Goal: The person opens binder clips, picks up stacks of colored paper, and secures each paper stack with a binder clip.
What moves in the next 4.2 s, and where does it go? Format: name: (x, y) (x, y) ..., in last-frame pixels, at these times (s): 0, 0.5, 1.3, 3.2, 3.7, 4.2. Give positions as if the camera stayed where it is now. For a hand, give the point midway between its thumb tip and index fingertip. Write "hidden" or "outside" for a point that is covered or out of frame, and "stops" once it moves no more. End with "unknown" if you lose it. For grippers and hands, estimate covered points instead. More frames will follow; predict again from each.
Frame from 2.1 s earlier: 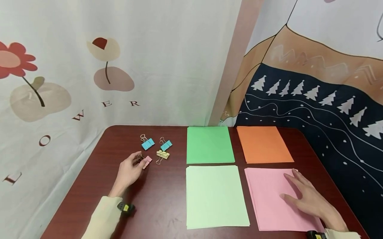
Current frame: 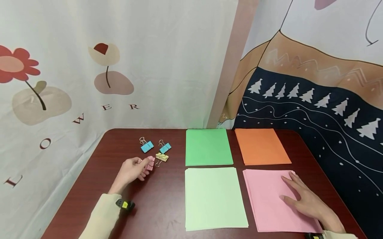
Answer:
pink binder clip: (150, 163) (154, 162) (166, 165) (174, 167) (176, 166) (180, 161)
stack of pink paper: (278, 200) (278, 200) (278, 200) (276, 198) (281, 191) (280, 175)
left hand: (143, 164) (142, 164) (155, 166) (162, 168) (164, 168) (168, 164)
right hand: (277, 188) (277, 188) (287, 184) (288, 187) (291, 171) (294, 161)

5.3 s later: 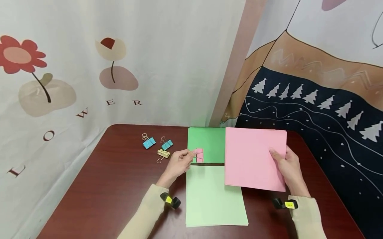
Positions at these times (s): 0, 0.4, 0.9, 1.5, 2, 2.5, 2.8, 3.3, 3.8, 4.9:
pink binder clip: (199, 156) (200, 156) (204, 158) (208, 161) (208, 161) (212, 164) (218, 167) (229, 172) (242, 176) (261, 191)
stack of pink paper: (256, 159) (248, 160) (241, 162) (239, 163) (236, 164) (240, 166) (246, 168) (258, 174) (272, 178) (289, 195)
left hand: (188, 157) (190, 157) (193, 160) (197, 162) (198, 163) (203, 168) (209, 170) (216, 178) (229, 182) (251, 193)
right hand: (270, 145) (261, 147) (253, 148) (250, 148) (248, 149) (253, 150) (259, 153) (269, 159) (282, 164) (298, 182)

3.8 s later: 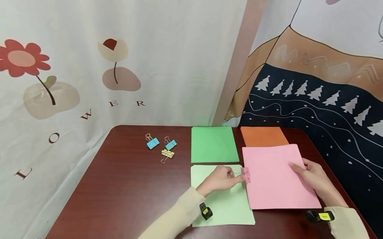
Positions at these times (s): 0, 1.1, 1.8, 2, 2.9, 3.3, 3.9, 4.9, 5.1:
pink binder clip: (247, 175) (266, 190) (265, 190) stops
stack of pink paper: (278, 177) (296, 194) (293, 195) stops
left hand: (235, 181) (256, 192) (253, 191) (253, 191) (226, 162) (206, 150) (181, 144) (157, 151) (156, 155)
right hand: (287, 162) (304, 180) (305, 179) (305, 179) (287, 160) (278, 151) (275, 146) (271, 142) (271, 142)

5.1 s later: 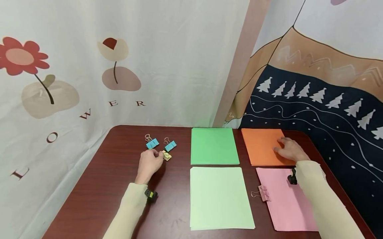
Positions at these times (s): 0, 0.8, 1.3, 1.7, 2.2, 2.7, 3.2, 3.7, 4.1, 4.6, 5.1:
yellow binder clip: (167, 156) (165, 151) (169, 154) (172, 155) (176, 156) (175, 154) (176, 153) (177, 152) (176, 152) (181, 153) (186, 152)
left hand: (155, 156) (156, 152) (157, 153) (161, 153) (166, 155) (164, 153) (164, 152) (165, 152) (165, 152) (169, 153) (174, 152)

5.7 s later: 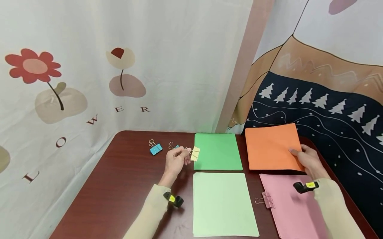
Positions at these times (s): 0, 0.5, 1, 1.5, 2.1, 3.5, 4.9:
yellow binder clip: (195, 154) (201, 151) (209, 149) (214, 149) (217, 149) (223, 152) (247, 148)
stack of orange paper: (274, 148) (271, 147) (263, 147) (255, 149) (249, 151) (249, 152) (273, 148)
left hand: (183, 154) (188, 152) (195, 150) (201, 151) (205, 152) (211, 156) (236, 146)
right hand: (289, 147) (282, 147) (275, 147) (268, 149) (262, 150) (262, 151) (285, 146)

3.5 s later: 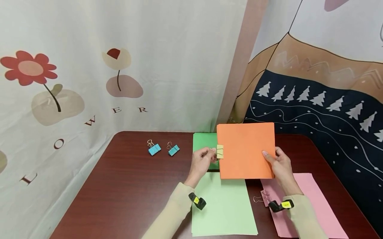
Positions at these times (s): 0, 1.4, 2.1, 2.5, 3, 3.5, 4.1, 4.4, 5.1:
yellow binder clip: (220, 151) (245, 147) (253, 150) stops
stack of orange paper: (247, 151) (271, 147) (277, 151) (277, 151) stops
left hand: (208, 155) (234, 145) (244, 147) (242, 147) (243, 146) (244, 145) (243, 144) (242, 143) (225, 141)
right hand: (260, 149) (283, 145) (294, 147) (292, 148) (291, 151) (291, 152) (293, 151) (294, 149) (281, 142)

